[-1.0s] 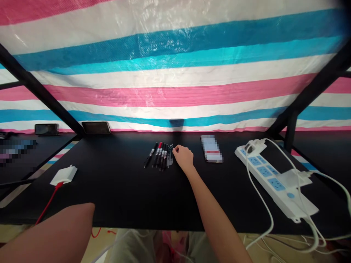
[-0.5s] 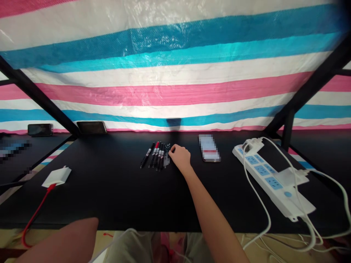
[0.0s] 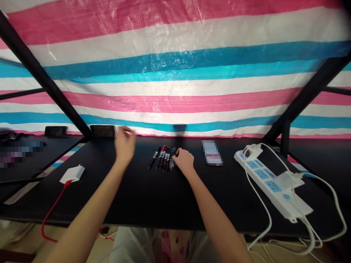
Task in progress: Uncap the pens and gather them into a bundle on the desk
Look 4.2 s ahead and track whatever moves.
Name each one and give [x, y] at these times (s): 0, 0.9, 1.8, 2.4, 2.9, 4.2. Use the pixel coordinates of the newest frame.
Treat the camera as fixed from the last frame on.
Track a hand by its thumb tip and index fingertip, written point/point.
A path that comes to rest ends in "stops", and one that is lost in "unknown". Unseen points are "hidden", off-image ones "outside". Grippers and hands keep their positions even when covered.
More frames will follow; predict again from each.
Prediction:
black pen: [155, 157] [152, 146] [158, 151] [159, 142] [142, 147] [130, 154]
thin pen refill: [174, 156] [176, 149] [183, 146] hidden hidden hidden
thin pen refill: hidden [172, 159] [172, 159] [172, 159] [172, 159] [177, 152]
left hand: [115, 128]/[113, 124] [156, 147]/[153, 147] [167, 152]/[166, 150] [159, 144]/[159, 146] [147, 147]/[144, 148] [159, 150]/[157, 152]
right hand: [175, 157]/[176, 156] [175, 149]/[175, 157] [179, 143]/[175, 146] [176, 147]/[179, 146] [182, 155]/[184, 153] [177, 152]/[178, 156]

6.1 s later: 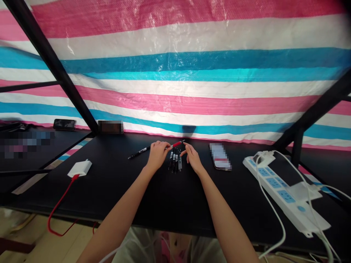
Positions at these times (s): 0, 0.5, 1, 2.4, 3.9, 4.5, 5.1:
red pen: [171, 147] [150, 151] [140, 154] [143, 151] stops
black pen: [171, 159] [171, 159] [171, 159] [171, 151] [155, 150] [142, 155] [142, 155]
black pen: [174, 160] [174, 160] [174, 160] [174, 160] [174, 160] [174, 160] [170, 151]
thin pen refill: [181, 162] [181, 162] [182, 159] [194, 146] hidden hidden hidden
thin pen refill: hidden hidden hidden [183, 162] [183, 162] [187, 156] [190, 149]
left hand: [171, 148]/[170, 148] [153, 148]/[150, 150] [161, 146]/[157, 146] [172, 151]/[173, 151] [154, 150]/[152, 150] [169, 150]/[164, 150] [170, 151]/[169, 151]
right hand: [188, 146]/[184, 143] [184, 151]/[181, 154] [181, 156]/[184, 158] [196, 146]/[193, 145] [184, 158]/[186, 157] [186, 157]/[187, 157] [191, 146]/[187, 148]

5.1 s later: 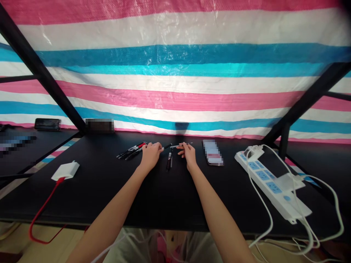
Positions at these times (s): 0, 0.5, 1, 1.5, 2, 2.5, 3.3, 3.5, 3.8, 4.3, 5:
black pen: [161, 149] [164, 148] [165, 149] [166, 148] [149, 147] [140, 147] [134, 155] stops
black pen: [169, 159] [169, 159] [169, 159] [169, 159] [169, 159] [169, 159] [165, 152] [167, 150] stops
thin pen refill: [172, 161] [172, 161] [172, 161] [172, 161] [172, 161] [176, 158] [183, 148] [189, 143] [187, 144] [187, 144] [189, 143]
left hand: [163, 149]/[162, 149] [166, 149]/[165, 149] [166, 149]/[166, 149] [167, 149]/[166, 148] [151, 146]/[149, 147] [142, 148]/[142, 147] [165, 153]/[164, 153] [167, 151]/[167, 152] stops
right hand: [184, 143]/[180, 145] [189, 142]/[184, 144] [189, 142]/[186, 144] [180, 143]/[176, 144] [173, 154]/[173, 154] [176, 155]/[176, 151] [181, 145]/[181, 151] [188, 140]/[183, 144] [185, 141]/[178, 144] [184, 142]/[179, 145] [188, 140]/[183, 144]

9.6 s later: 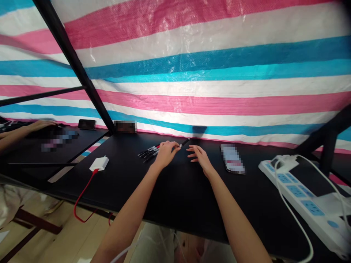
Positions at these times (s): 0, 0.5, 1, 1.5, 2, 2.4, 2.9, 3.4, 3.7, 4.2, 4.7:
black pen: [179, 146] [164, 152] [153, 156] [156, 154] [159, 152] [161, 151] [177, 153] [177, 150] [183, 151] [186, 152] [187, 164]
thin pen refill: hidden hidden hidden hidden hidden hidden hidden [197, 147] [203, 156] [194, 157] [190, 166]
left hand: [180, 148]/[180, 148] [164, 153]/[162, 153] [177, 154]/[176, 149] [168, 149]/[167, 148] [165, 149]/[162, 144] [162, 151]/[159, 150] [180, 153]/[178, 152] [178, 151]/[175, 151] [183, 153]/[180, 152] [185, 154]/[181, 154] [184, 153]/[178, 159]
right hand: [194, 147]/[190, 146] [192, 150]/[188, 150] [193, 150]/[188, 152] [189, 154]/[185, 156] [189, 156]/[184, 158] [189, 157]/[184, 158] [191, 149]/[187, 147] [210, 144]/[205, 145] [210, 142]/[203, 145] [195, 146]/[189, 145] [189, 152]/[190, 150]

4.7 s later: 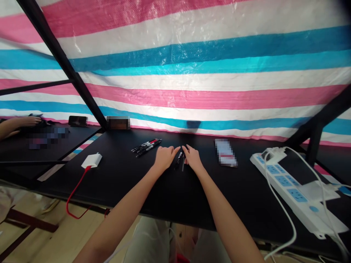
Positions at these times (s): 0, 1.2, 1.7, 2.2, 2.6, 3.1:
black pen: [148, 149] [168, 148] [173, 148] [172, 149] [158, 150] [171, 158]
black pen: [179, 159] [169, 160] stops
thin pen refill: hidden hidden hidden [188, 143] [197, 153] [177, 157]
left hand: [178, 149]/[172, 154] [173, 148]/[169, 149] [178, 149]/[176, 150] [178, 150]/[174, 150] [163, 146]/[159, 151] [174, 153]/[169, 156]
right hand: [183, 147]/[184, 145] [176, 155]/[175, 149] [185, 143]/[181, 143] [189, 142]/[187, 141] [201, 139]/[199, 142] [178, 156]/[177, 147]

